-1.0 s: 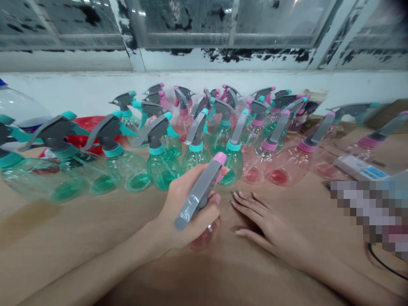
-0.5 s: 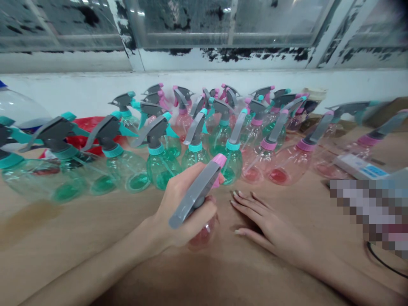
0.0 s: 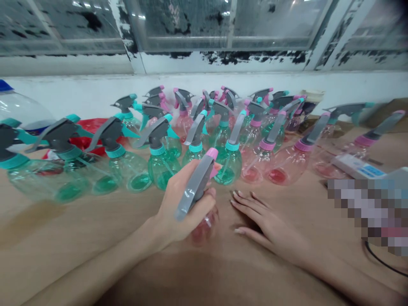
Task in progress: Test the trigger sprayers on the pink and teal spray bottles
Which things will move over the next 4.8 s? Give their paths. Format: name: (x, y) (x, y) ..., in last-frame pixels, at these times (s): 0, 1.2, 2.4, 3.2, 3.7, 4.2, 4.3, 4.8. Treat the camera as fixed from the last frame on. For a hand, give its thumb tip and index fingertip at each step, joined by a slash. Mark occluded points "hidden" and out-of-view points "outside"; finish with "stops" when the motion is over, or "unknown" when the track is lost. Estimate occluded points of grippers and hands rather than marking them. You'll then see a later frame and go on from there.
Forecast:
pink spray bottle with grey trigger: (201, 202) (334, 210) (328, 143) (327, 148) stops
pink spray bottle with grey trigger: (357, 148) (357, 148) (357, 148) (348, 141) (344, 187) (225, 211) (210, 216) (206, 209)
left hand: (212, 190)/(219, 177) (330, 234)/(309, 178) unknown
right hand: (239, 230)/(230, 202) (333, 242)/(328, 206) (331, 151)/(341, 136) (368, 123)/(362, 127) (361, 174)/(362, 171) (228, 215)/(230, 210) (201, 236)/(211, 213) (249, 219)/(243, 207)

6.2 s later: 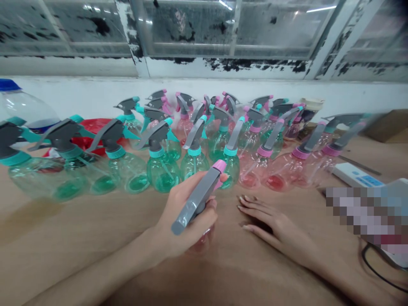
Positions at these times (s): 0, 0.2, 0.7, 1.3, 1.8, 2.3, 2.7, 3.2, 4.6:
left hand: (212, 201)/(227, 180) (210, 203)/(228, 181) (209, 204)/(225, 192) (210, 201)/(225, 184) (213, 198)/(227, 184) (209, 208)/(227, 189) (207, 206)/(218, 202) (208, 206)/(227, 186) unknown
right hand: (247, 227)/(237, 208) (247, 227)/(236, 209) (248, 226)/(236, 212) (249, 226)/(236, 211) (249, 226)/(237, 210) (249, 226)/(236, 210) (250, 226)/(236, 211) (249, 226)/(237, 211) (243, 241)/(231, 221)

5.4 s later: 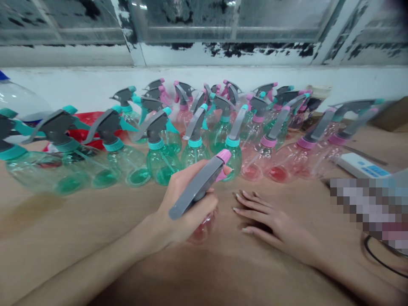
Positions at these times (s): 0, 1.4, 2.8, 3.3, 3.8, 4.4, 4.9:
pink spray bottle with grey trigger: (201, 202) (295, 221) (353, 143) (360, 146) stops
teal spray bottle with grey trigger: (19, 162) (19, 162) (19, 162) (19, 162) (19, 162) outside (46, 299)
left hand: (210, 196)/(227, 180) (342, 214)/(316, 179) (292, 208)/(291, 199) (250, 216)/(251, 213) (48, 219)/(54, 213) (42, 188)/(10, 171) (137, 275)/(107, 234)

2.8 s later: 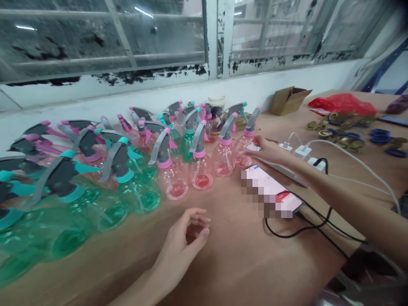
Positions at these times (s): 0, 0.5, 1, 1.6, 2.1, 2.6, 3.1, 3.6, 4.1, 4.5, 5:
left hand: (205, 227)/(205, 216) (151, 268)/(158, 260) outside outside outside outside/(88, 250) (87, 273)/(96, 240) (67, 281)/(97, 240) (77, 274)/(102, 234) (74, 277)/(97, 240) (78, 274)/(102, 233)
right hand: (242, 152)/(247, 139) (208, 199)/(219, 148) outside outside outside outside/(83, 289) outside/(125, 255) (159, 267)/(151, 248) (165, 255)/(157, 240) (168, 253)/(160, 238) (168, 253)/(160, 238)

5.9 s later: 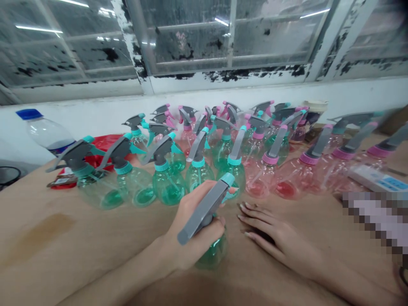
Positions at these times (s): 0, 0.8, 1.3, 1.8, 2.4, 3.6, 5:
left hand: (222, 219)/(233, 200) (219, 216)/(231, 203) (222, 214)/(231, 192) (221, 211)/(231, 189) (220, 212)/(228, 205) (218, 217)/(234, 192) (220, 215)/(237, 193)

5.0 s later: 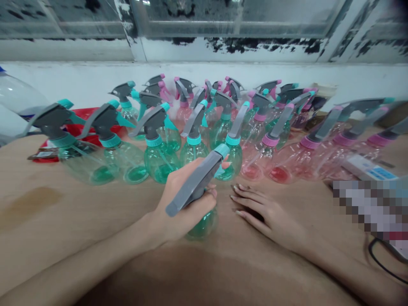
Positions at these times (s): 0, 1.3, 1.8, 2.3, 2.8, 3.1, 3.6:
left hand: (212, 193)/(232, 172) (212, 192)/(224, 172) (213, 191)/(224, 172) (213, 191)/(225, 176) (211, 191)/(223, 181) (214, 187)/(226, 170) (229, 202)/(208, 150)

